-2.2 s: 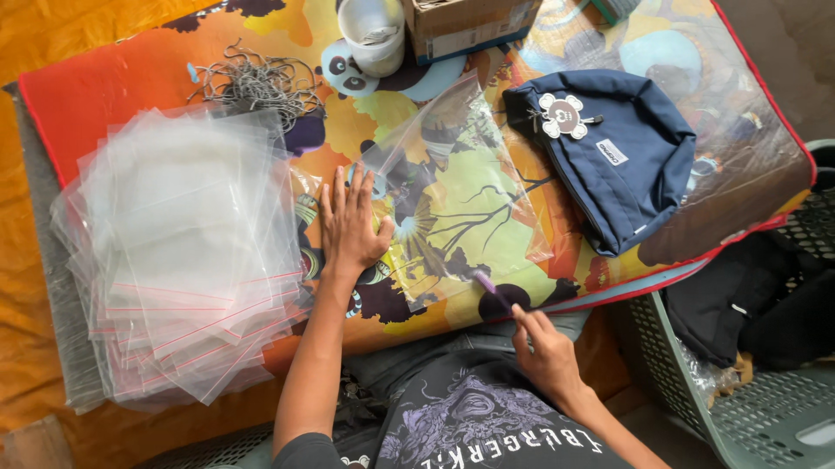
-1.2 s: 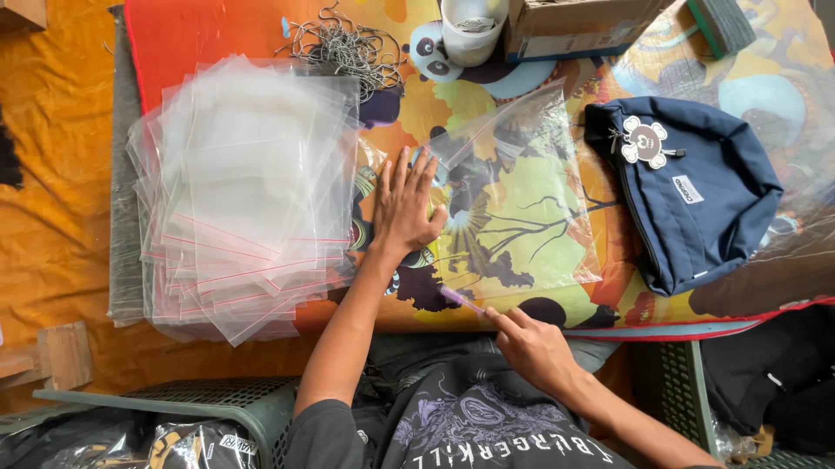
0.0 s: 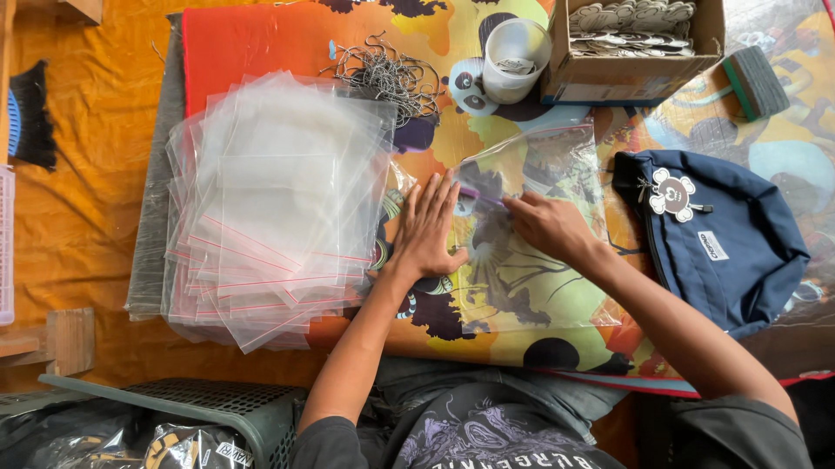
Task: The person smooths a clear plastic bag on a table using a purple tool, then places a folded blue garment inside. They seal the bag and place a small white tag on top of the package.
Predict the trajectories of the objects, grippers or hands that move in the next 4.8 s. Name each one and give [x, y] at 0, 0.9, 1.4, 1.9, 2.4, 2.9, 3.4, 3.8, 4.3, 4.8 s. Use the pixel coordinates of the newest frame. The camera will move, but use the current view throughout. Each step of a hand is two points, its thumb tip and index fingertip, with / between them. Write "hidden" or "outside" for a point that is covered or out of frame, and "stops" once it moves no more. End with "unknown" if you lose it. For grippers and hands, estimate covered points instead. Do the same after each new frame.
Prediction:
purple pen-like tool: [484, 198] [551, 184] [518, 226] [526, 298] [611, 269] [645, 193] [679, 116] stops
clear plastic bag: [532, 228] [526, 222] [523, 220] [532, 224] [525, 220] [536, 224] [521, 271] [507, 268] [530, 240] [530, 246]
left hand: [458, 253]/[459, 184] [460, 253]/[471, 192] [460, 254]/[472, 193] [463, 252]/[474, 190] [465, 252]/[478, 194] [471, 244]/[489, 228] [477, 235]/[484, 236] [467, 232]/[480, 238] [440, 225]/[431, 218] [496, 227]/[505, 199]
right hand: [519, 217]/[503, 202] [568, 210]/[559, 189] [549, 268]/[537, 241] [546, 330]/[539, 305] [617, 281]/[618, 275] [659, 128]/[665, 104] [612, 278]/[594, 254] [602, 267]/[584, 297] [587, 239]/[579, 257] [578, 253]/[589, 271]

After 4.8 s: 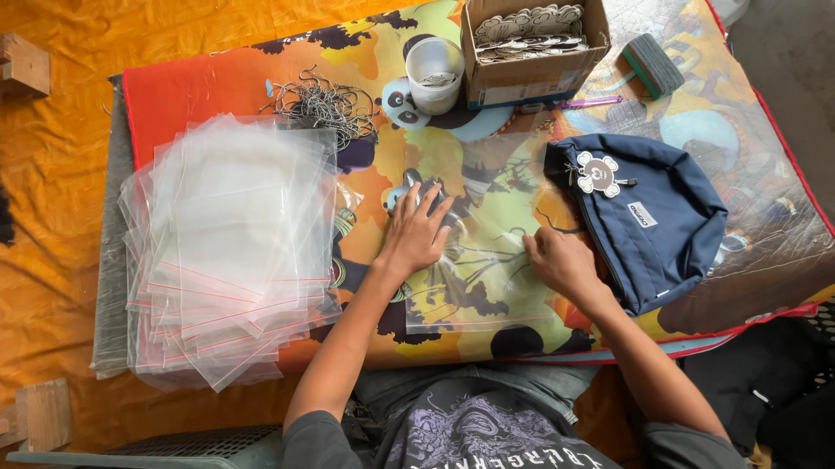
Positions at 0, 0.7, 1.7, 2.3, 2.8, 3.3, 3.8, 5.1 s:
clear plastic bag: [480, 241] [476, 219] [469, 211] [496, 232] [496, 229] [496, 230] [493, 223] [476, 209]
left hand: [445, 228]/[449, 201] [442, 223]/[439, 181] [456, 218]/[447, 179] [479, 309]/[485, 275] [480, 301]/[475, 295] [480, 291]/[474, 290] [433, 279]/[456, 268] [456, 292]/[477, 271]
right hand: [524, 240]/[539, 255] [472, 216]/[481, 173] [475, 211]/[489, 165] [504, 286]/[507, 238] [498, 291]/[497, 253] [495, 304]/[492, 271] [544, 251]/[528, 244] [437, 200]/[422, 155]

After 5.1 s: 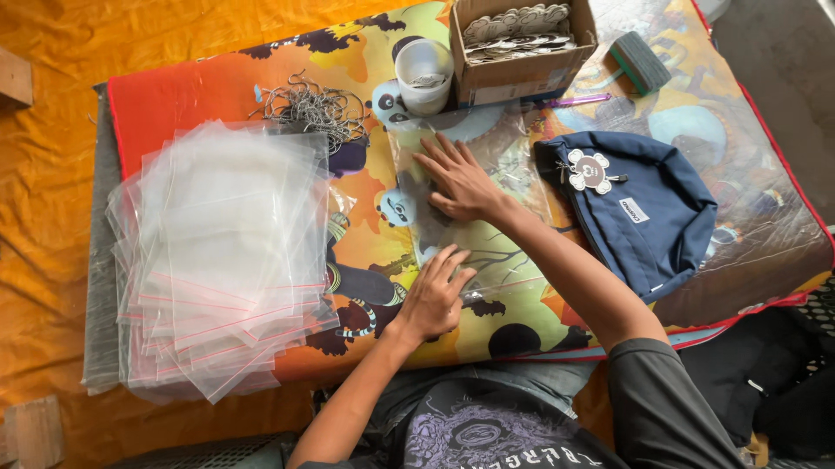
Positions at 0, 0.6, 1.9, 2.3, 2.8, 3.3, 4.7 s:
clear plastic bag: [470, 208] [698, 149] [604, 199] [619, 184] [489, 202] [467, 225] [490, 218]
navy blue fabric pouch with bear tag: [631, 211] [631, 211] [627, 239] [606, 242] [536, 238] [532, 239] [501, 244]
left hand: [452, 293]/[473, 271] [543, 213]/[522, 168] [516, 223]/[507, 200] [484, 186]/[488, 183] [438, 188]/[443, 171] [408, 179]/[415, 171] [462, 203]/[446, 198]
right hand: [430, 201]/[414, 155] [604, 214]/[613, 182] [664, 252]/[664, 225] [628, 257]/[635, 230] [589, 230]/[631, 200] [464, 204]/[487, 196] [499, 224]/[510, 179]

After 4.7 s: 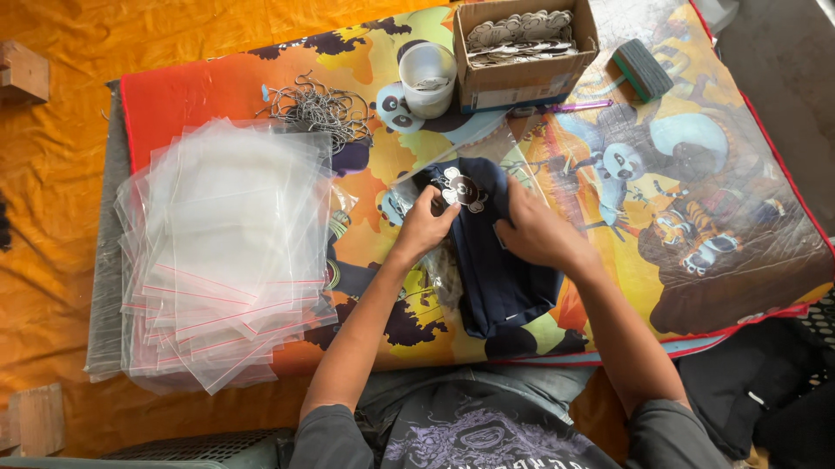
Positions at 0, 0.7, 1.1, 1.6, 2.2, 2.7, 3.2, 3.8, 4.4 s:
clear plastic bag: [457, 221] [457, 221] [457, 221] [457, 221] [457, 221] [457, 221] [475, 213] [504, 201] [516, 199]
navy blue fabric pouch with bear tag: [498, 248] [510, 244] [488, 249] [490, 250] [489, 248] [487, 247] [529, 254] [570, 298] [568, 317]
left hand: [461, 205]/[445, 200] [468, 231]/[482, 205] [464, 235]/[476, 211] [445, 214]/[461, 203] [444, 241]/[439, 222] [456, 236]/[439, 217] [473, 287]/[464, 278] [493, 316]/[490, 300] [483, 286]/[479, 290]
right hand: [496, 227]/[508, 183] [557, 226]/[575, 222] [476, 260]/[479, 225] [452, 267]/[486, 231] [483, 249]/[503, 228] [469, 255]/[491, 232] [541, 264]/[549, 233] [585, 315]/[589, 272] [589, 333]/[588, 289]

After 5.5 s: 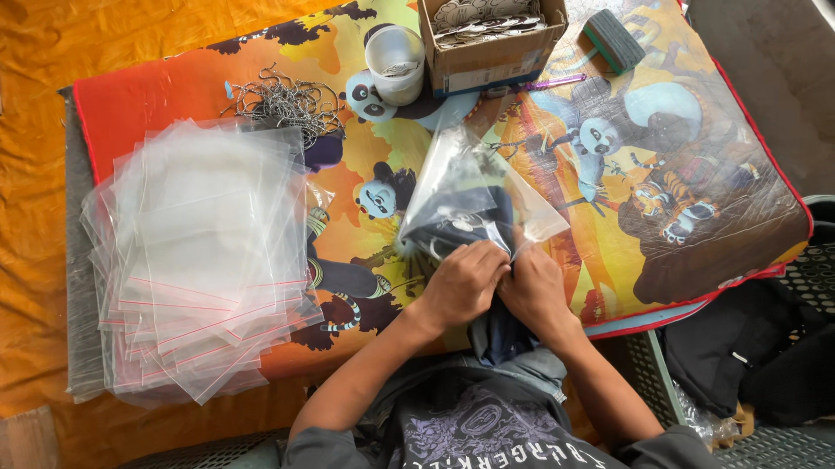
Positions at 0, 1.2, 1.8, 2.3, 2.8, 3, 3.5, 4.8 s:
clear plastic bag: [476, 189] [465, 189] [450, 193] [450, 188] [453, 187] [454, 188] [452, 186] [428, 188]
navy blue fabric pouch with bear tag: [485, 267] [484, 262] [473, 240] [458, 233] [461, 228] [458, 229] [459, 224] [429, 189]
left hand: [509, 264]/[507, 263] [481, 289]/[457, 275] [470, 329]/[468, 271] [456, 325]/[431, 261] [464, 311]/[432, 260] [401, 285]/[408, 261] [424, 285]/[423, 266] [395, 281]/[400, 282]
right hand: [505, 268]/[515, 229] [532, 277]/[552, 215] [537, 275]/[524, 205] [507, 286]/[516, 242] [508, 279]/[521, 247] [514, 289]/[521, 252] [467, 304]/[440, 279] [438, 267]/[402, 247]

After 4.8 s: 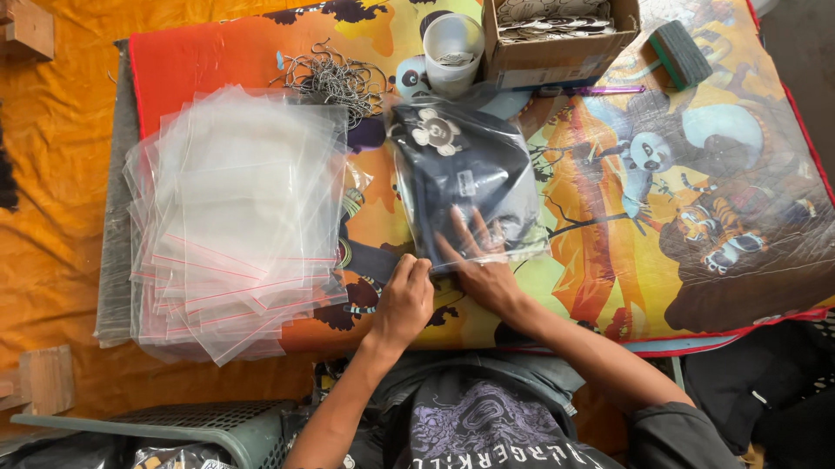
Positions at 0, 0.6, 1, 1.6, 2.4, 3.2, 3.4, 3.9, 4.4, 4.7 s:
clear plastic bag: [470, 182] [453, 186] [463, 180] [487, 186] [481, 195] [473, 195] [479, 193] stops
navy blue fabric pouch with bear tag: [466, 184] [451, 182] [462, 183] [487, 186] [481, 195] [473, 197] [478, 194] stops
left hand: [424, 272]/[429, 273] [448, 286]/[409, 255] [446, 273]/[422, 254] [451, 277]/[434, 268] [475, 250]/[479, 238] [474, 176]/[459, 130] [474, 178]/[471, 132] [466, 180]/[467, 141] [449, 167]/[454, 148] [450, 165]/[454, 147]
right hand: [465, 262]/[433, 238] [510, 261]/[518, 247] [513, 251]/[520, 235] [537, 255]/[553, 248] [508, 231]/[543, 187] [474, 213]/[523, 160] [465, 183]/[487, 132] [472, 166]/[503, 122] [449, 30]/[461, 44] [450, 53]/[448, 58]

